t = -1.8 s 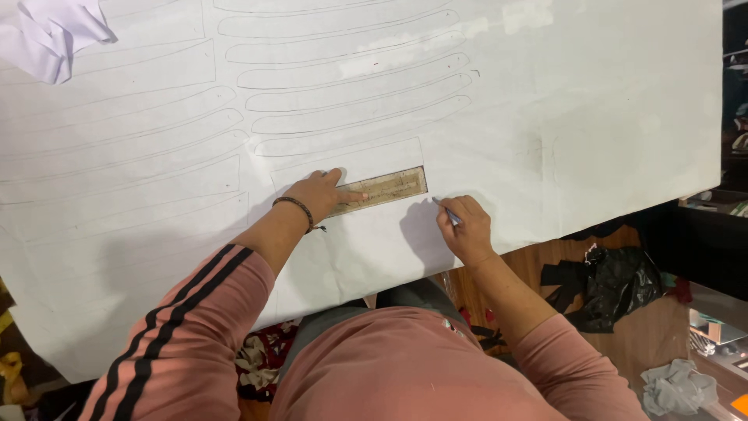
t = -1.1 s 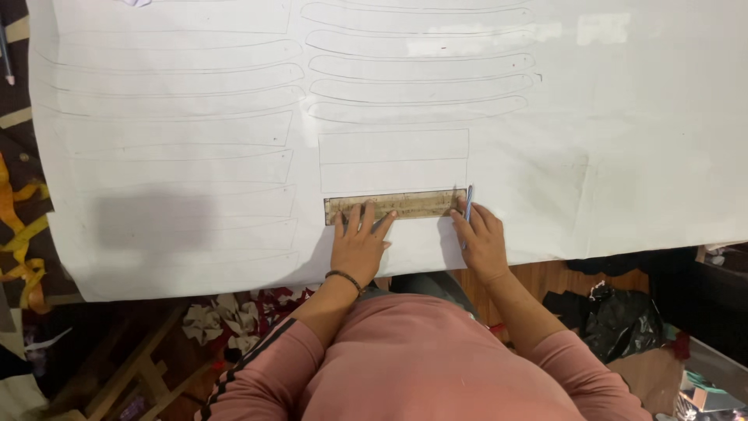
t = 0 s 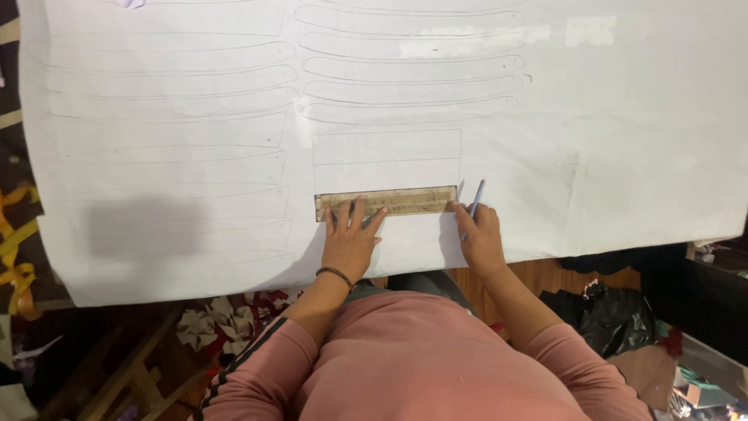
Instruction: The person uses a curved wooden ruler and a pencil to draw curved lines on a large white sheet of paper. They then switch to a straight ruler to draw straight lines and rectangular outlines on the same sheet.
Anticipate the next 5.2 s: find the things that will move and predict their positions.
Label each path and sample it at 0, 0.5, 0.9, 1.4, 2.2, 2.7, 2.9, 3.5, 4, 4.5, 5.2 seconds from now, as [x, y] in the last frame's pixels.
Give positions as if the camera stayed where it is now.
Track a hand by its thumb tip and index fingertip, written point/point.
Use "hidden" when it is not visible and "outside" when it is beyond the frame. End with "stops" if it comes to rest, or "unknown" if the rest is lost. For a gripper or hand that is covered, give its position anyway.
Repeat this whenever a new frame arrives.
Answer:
blue pencil: [477, 199] [475, 199] [476, 198] [475, 196] [475, 197] [475, 192] [442, 196] [314, 200] [315, 188] [439, 217] [351, 231]
left hand: [377, 239]/[385, 210] [378, 239]/[385, 210] [378, 239]/[386, 210] [378, 238]/[385, 210] [379, 238]/[386, 210] [384, 235]/[394, 207] [388, 236]/[394, 209] [387, 233]/[391, 211] [385, 233]/[389, 211] [368, 217]/[379, 212] [363, 210]/[389, 212]
right hand: [460, 217]/[455, 205] [458, 218]/[454, 206] [458, 216]/[454, 206] [458, 216]/[455, 205] [457, 216]/[454, 204] [459, 211]/[455, 198] [425, 193]/[415, 177] [302, 207]/[312, 206] [309, 193]/[317, 190] [422, 209]/[417, 214] [338, 233]/[339, 226]

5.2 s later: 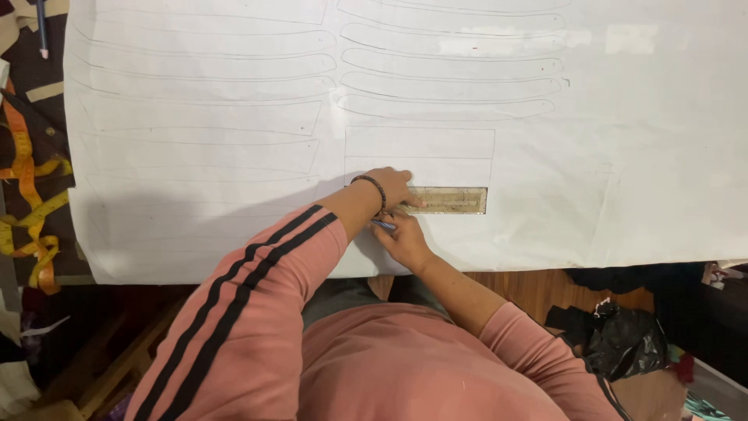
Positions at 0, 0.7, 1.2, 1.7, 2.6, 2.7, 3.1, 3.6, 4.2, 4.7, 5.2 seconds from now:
rectangular tan ruler: [417, 200] [419, 200] [422, 199] [423, 200] [419, 232] [422, 225] [422, 225] [422, 225] [425, 182] [422, 178] [421, 176]
blue pencil: [381, 225] [496, 216] [517, 208] [506, 216] [542, 206] [579, 185] [605, 156] [629, 92] [487, 185] [489, 177] [509, 174]
large white sheet: [421, 105] [421, 105] [421, 105] [421, 105] [421, 105] [417, 98] [422, 94] [430, 71] stops
left hand: [391, 206]/[416, 209] [396, 202]/[425, 205] [389, 202]/[426, 203] [392, 204]/[428, 203] [410, 251]/[409, 223] [386, 233]/[372, 204] [377, 205]/[358, 176] [378, 150]/[357, 120] [388, 221]/[381, 197] [386, 213]/[376, 187] [385, 214]/[376, 188]
right hand: [368, 225]/[368, 218] [490, 215]/[489, 213] [512, 208]/[511, 202] [501, 212]/[499, 207] [518, 224]/[522, 212] [546, 207]/[558, 191] [568, 177]/[586, 157] [591, 108]/[610, 91] [478, 207]/[473, 194] [481, 202]/[477, 188] [495, 196]/[491, 181]

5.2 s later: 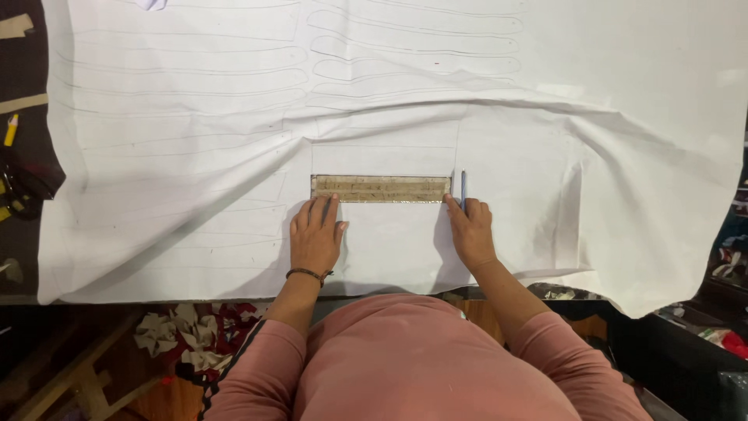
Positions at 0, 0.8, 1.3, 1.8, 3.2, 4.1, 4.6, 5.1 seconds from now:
blue pencil: [464, 191] [464, 190] [464, 190] [462, 189] [315, 171] [315, 164] [403, 217] [348, 212]
left hand: [344, 224]/[336, 198] [345, 223]/[337, 196] [345, 221]/[338, 197] [356, 219]/[386, 187] [365, 216]/[373, 193] [360, 220]/[362, 196] [358, 192]/[381, 196] [346, 190]/[377, 191]
right hand: [451, 212]/[447, 196] [451, 211]/[447, 195] [451, 211]/[448, 196] [450, 210]/[447, 195] [303, 172]/[309, 181] [309, 162]/[312, 163] [403, 217]/[395, 216] [338, 211]/[334, 205]

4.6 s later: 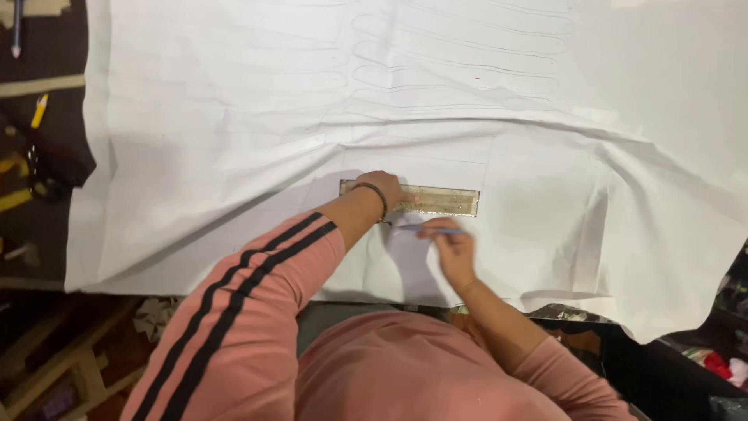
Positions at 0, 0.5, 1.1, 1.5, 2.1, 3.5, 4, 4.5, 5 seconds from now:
rectangular tan ruler: [409, 199] [413, 200] [418, 197] [422, 198] [426, 197] [406, 228] [402, 223] stops
blue pencil: [432, 230] [376, 220] [446, 219] [498, 220] [497, 215] [477, 236] [475, 231] stops
left hand: [387, 200]/[409, 206] [378, 198]/[408, 201] [385, 199]/[420, 205] [384, 198]/[422, 201] [383, 196]/[427, 198] [382, 254]/[396, 229] [383, 252]/[393, 225] stops
right hand: [433, 231]/[424, 228] [366, 219]/[363, 212] [436, 219]/[438, 214] [493, 220]/[491, 220] [495, 213]/[494, 207] [474, 260]/[463, 243] [473, 254]/[460, 235] stops

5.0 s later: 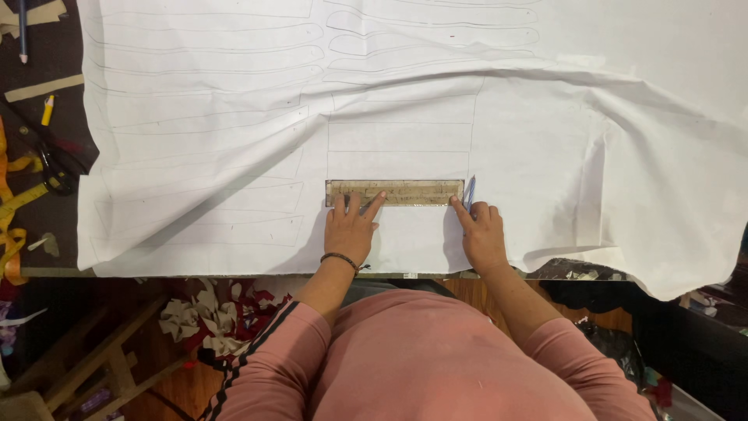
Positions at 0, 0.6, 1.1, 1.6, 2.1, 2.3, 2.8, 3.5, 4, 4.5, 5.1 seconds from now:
blue pencil: [471, 194] [471, 196] [472, 194] [472, 196] [472, 194] [474, 192] [356, 172] [330, 187] [339, 163] [400, 219] [363, 216]
left hand: [375, 223]/[382, 194] [374, 223]/[384, 195] [375, 223]/[384, 194] [375, 223]/[384, 194] [390, 216]/[399, 192] [392, 220]/[402, 193] [389, 220]/[399, 199] [388, 224]/[398, 206] [382, 232]/[391, 204] [373, 193]/[400, 200] [365, 196]/[399, 200]
right hand: [469, 219]/[455, 200] [471, 220]/[456, 200] [470, 219]/[457, 200] [469, 220]/[456, 199] [469, 219]/[457, 200] [471, 214]/[462, 194] [345, 178]/[345, 172] [322, 187]/[328, 185] [333, 166]/[336, 165] [394, 220]/[393, 218] [352, 217]/[348, 209]

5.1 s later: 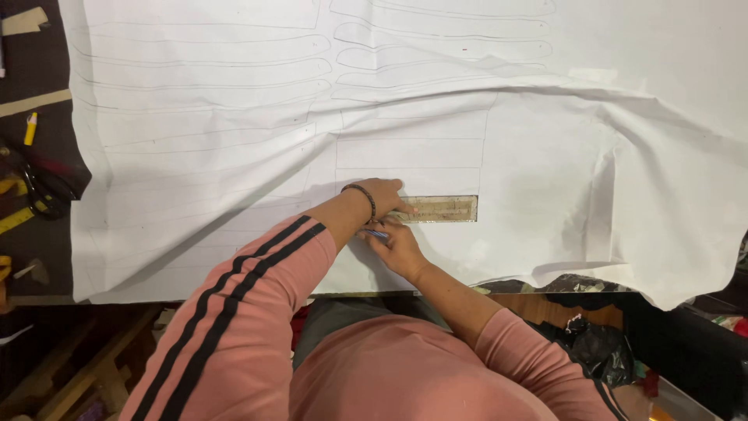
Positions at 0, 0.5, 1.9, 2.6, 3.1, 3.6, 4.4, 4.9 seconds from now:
rectangular tan ruler: [408, 208] [410, 208] [417, 206] [406, 215] [405, 234] stops
blue pencil: [374, 234] [432, 227] [492, 223] [468, 240] [468, 251] stops
left hand: [378, 214]/[412, 218] [376, 212]/[417, 213] [380, 211]/[422, 210] [380, 233]/[415, 217] [397, 266]/[398, 238] stops
right hand: [363, 235]/[358, 227] [421, 228]/[420, 222] [489, 221]/[488, 214] [477, 243]/[472, 225] [475, 256]/[470, 234] stops

